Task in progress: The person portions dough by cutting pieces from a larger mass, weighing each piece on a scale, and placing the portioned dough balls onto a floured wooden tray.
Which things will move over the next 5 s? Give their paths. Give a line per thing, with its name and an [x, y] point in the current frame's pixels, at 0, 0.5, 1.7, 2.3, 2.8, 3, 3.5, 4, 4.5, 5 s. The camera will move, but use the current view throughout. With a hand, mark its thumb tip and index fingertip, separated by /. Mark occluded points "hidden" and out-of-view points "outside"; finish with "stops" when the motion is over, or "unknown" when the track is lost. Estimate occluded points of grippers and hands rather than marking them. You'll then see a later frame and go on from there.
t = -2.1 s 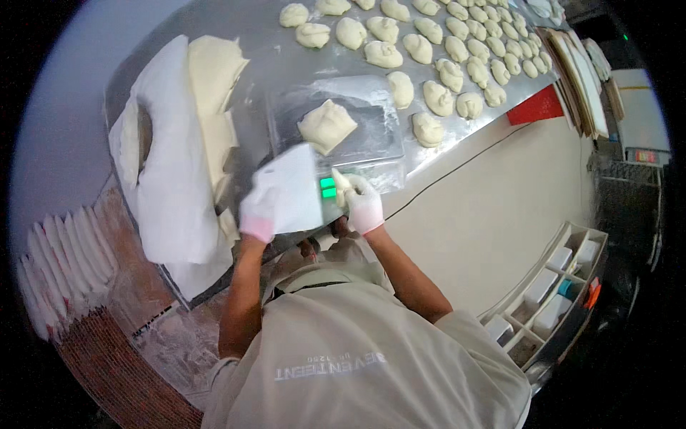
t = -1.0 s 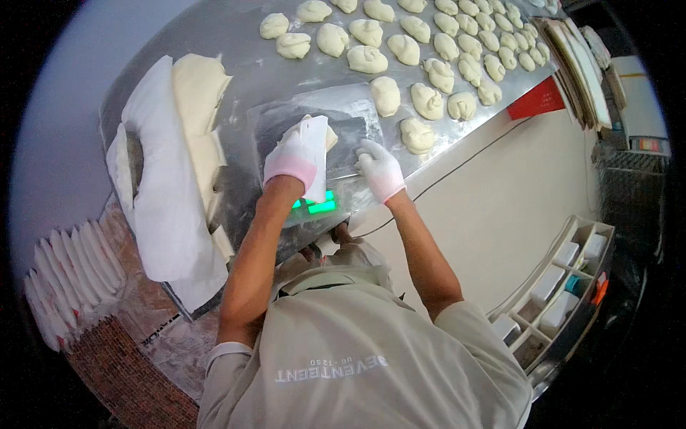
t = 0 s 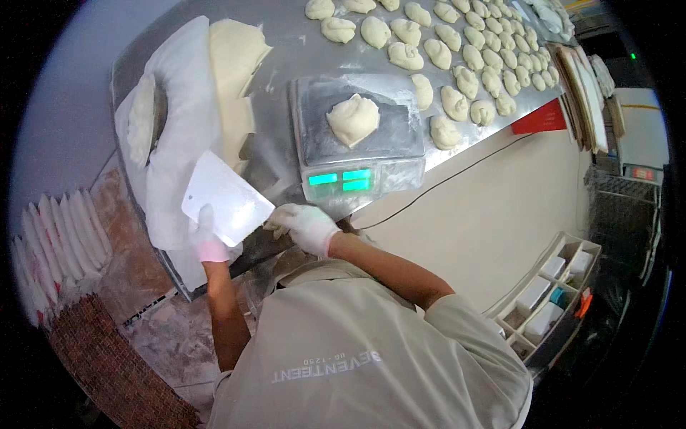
white plastic dough scraper: [227, 198] [319, 144] [201, 138] [252, 101] [228, 147] [248, 152] [219, 171] [243, 179] [331, 162] [364, 133]
dough portion: [353, 119] [344, 124] [297, 32] stops
dough portion: hidden hidden hidden [243, 152] [254, 147] [267, 138] [352, 109] [361, 123] stops
left hand: [191, 201]/[191, 194] [296, 132]/[291, 127] [180, 146]/[178, 147] [238, 100]/[238, 102] [216, 139]/[213, 139] [222, 149]/[223, 143] [175, 170]/[182, 163] [202, 176]/[207, 170] [304, 152]/[298, 147] [350, 120]/[341, 118]
right hand: [280, 232]/[265, 217] [367, 121]/[377, 98] [238, 95]/[240, 81] [235, 143]/[239, 141] [250, 153]/[248, 128] [245, 144]/[244, 122] [337, 122]/[341, 91] [394, 162]/[403, 143] [383, 168]/[384, 151] [378, 153]/[379, 144]

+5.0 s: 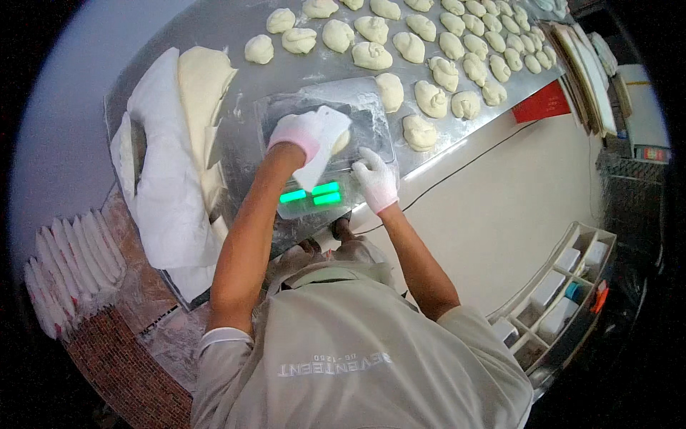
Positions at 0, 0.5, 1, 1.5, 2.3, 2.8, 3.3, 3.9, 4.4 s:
white plastic dough scraper: [322, 145] [213, 222] [249, 207] [317, 153] [197, 233] [250, 188] [387, 142] [205, 197] [102, 152]
dough portion: [339, 139] [339, 139] [339, 139] [339, 139] [339, 139] [339, 139] [413, 142] [292, 44] [287, 60]
left hand: [304, 134]/[298, 132] [181, 225]/[186, 217] [213, 206]/[213, 196] [298, 131]/[288, 128] [164, 237]/[162, 227] [214, 183]/[213, 173] [364, 132]/[359, 123] [169, 211]/[168, 201] [86, 166]/[86, 165]
right hand: [342, 163]/[345, 152] [270, 222]/[267, 216] [299, 215]/[293, 200] [351, 150]/[352, 138] [244, 244]/[232, 235] [350, 151]/[364, 129] [396, 141]/[398, 125] [279, 52]/[285, 36] [259, 97]/[263, 77]

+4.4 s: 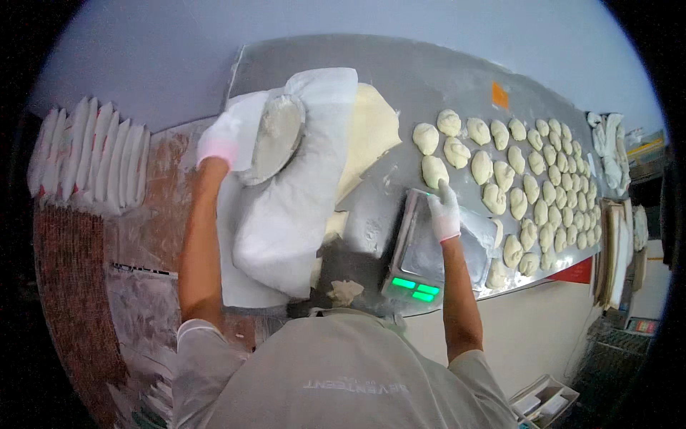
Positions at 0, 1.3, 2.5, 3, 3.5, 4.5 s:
white plastic dough scraper: [247, 127] [182, 192] [306, 219] [308, 273] [278, 249] [324, 221]
left hand: [221, 123]/[216, 120] [163, 197]/[164, 199] [292, 218]/[284, 214] [278, 266]/[277, 266] [253, 263]/[249, 260] [322, 212]/[311, 211]
right hand: [417, 198]/[426, 182] [264, 145]/[264, 143] [342, 234]/[347, 217] [331, 243]/[330, 237] [322, 226]/[324, 211] [324, 247]/[338, 224]

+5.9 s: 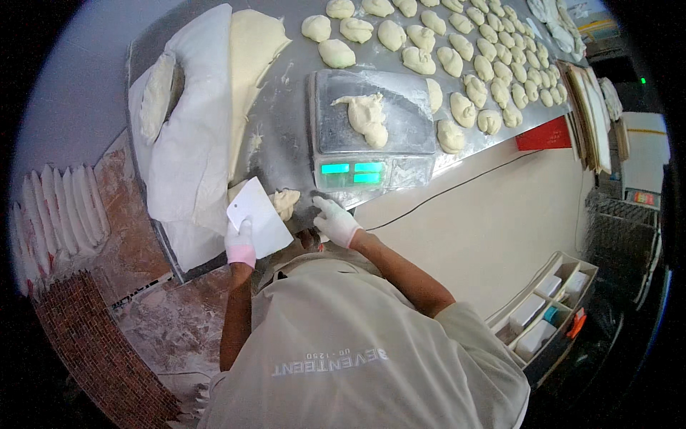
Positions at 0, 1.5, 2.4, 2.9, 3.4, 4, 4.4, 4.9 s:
white plastic dough scraper: [259, 218] [258, 195] [336, 170] [281, 173] [281, 209] [268, 195] [259, 199] [292, 127]
left hand: [230, 217]/[229, 210] [223, 199]/[223, 190] [304, 167]/[300, 160] [264, 170]/[261, 166] [261, 217]/[256, 217] [236, 196]/[239, 188] [230, 200]/[229, 192] [265, 120]/[263, 115]
right hand: [303, 222]/[300, 206] [348, 138]/[355, 119] [362, 188]/[363, 174] [345, 199]/[341, 188] [292, 225]/[290, 221] [372, 131]/[370, 119] [400, 175]/[403, 160] [391, 162]/[392, 147]

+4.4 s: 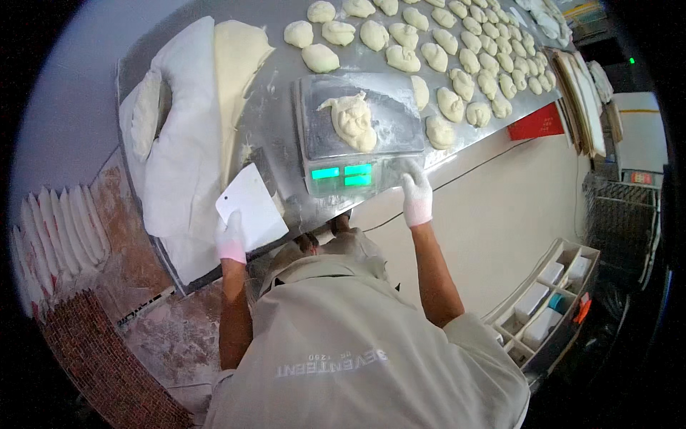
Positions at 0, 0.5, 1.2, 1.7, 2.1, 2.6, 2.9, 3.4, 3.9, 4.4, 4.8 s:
white plastic dough scraper: [252, 207] [278, 133] [269, 217] [254, 211] [261, 203] [267, 146] [307, 125] [363, 149] [282, 178] [247, 183] [310, 118]
left hand: [222, 210]/[222, 202] [251, 129]/[249, 124] [243, 215]/[237, 211] [227, 222]/[225, 210] [231, 209]/[228, 197] [235, 142]/[235, 134] [279, 127]/[277, 118] [345, 148]/[334, 148] [260, 173]/[261, 164] [215, 182]/[217, 177] [293, 105]/[290, 107]
right hand: [390, 173]/[393, 157] [379, 161]/[380, 146] [282, 215]/[278, 204] [309, 173]/[305, 169] [365, 150]/[370, 128] [379, 175]/[384, 157] [377, 162]/[373, 149] [366, 170]/[360, 164] [336, 193]/[330, 186] [328, 194]/[326, 173] [364, 149]/[383, 129]

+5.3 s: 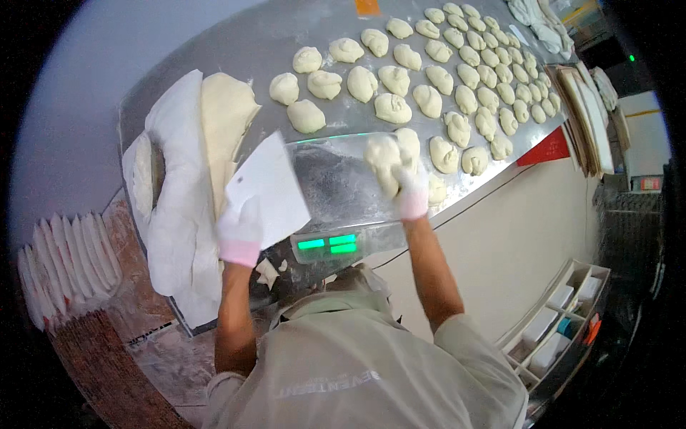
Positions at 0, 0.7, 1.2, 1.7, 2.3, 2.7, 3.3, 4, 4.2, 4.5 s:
white plastic dough scraper: [269, 191] [238, 289] [235, 273] [194, 273] [219, 234] [254, 234] [231, 267] [186, 252] [195, 248] [222, 255]
dough portion: [384, 161] [346, 112] stops
dough portion: hidden hidden hidden [220, 270] [254, 221] [256, 208] [322, 188] [334, 185] stops
dough portion: hidden hidden hidden hidden hidden hidden hidden [197, 264] [197, 264] [232, 259]
small clump of dough scraps: [267, 272] [267, 272] [277, 258] [247, 255] hidden hidden hidden hidden hidden hidden
left hand: [239, 204]/[233, 194] [218, 292]/[219, 288] [209, 279]/[213, 275] [179, 286]/[176, 283] [202, 238]/[204, 235] [225, 229]/[226, 229] [204, 271]/[209, 265] [169, 267]/[167, 265] [177, 260]/[177, 260] [200, 259]/[201, 255]
right hand: [376, 168]/[374, 146] [294, 254]/[289, 239] [263, 267]/[260, 257] [243, 261]/[241, 247] [243, 232]/[244, 214] [242, 224]/[247, 205] [302, 200]/[302, 171] [262, 247]/[254, 234] [252, 260]/[245, 246] [243, 270]/[244, 250]

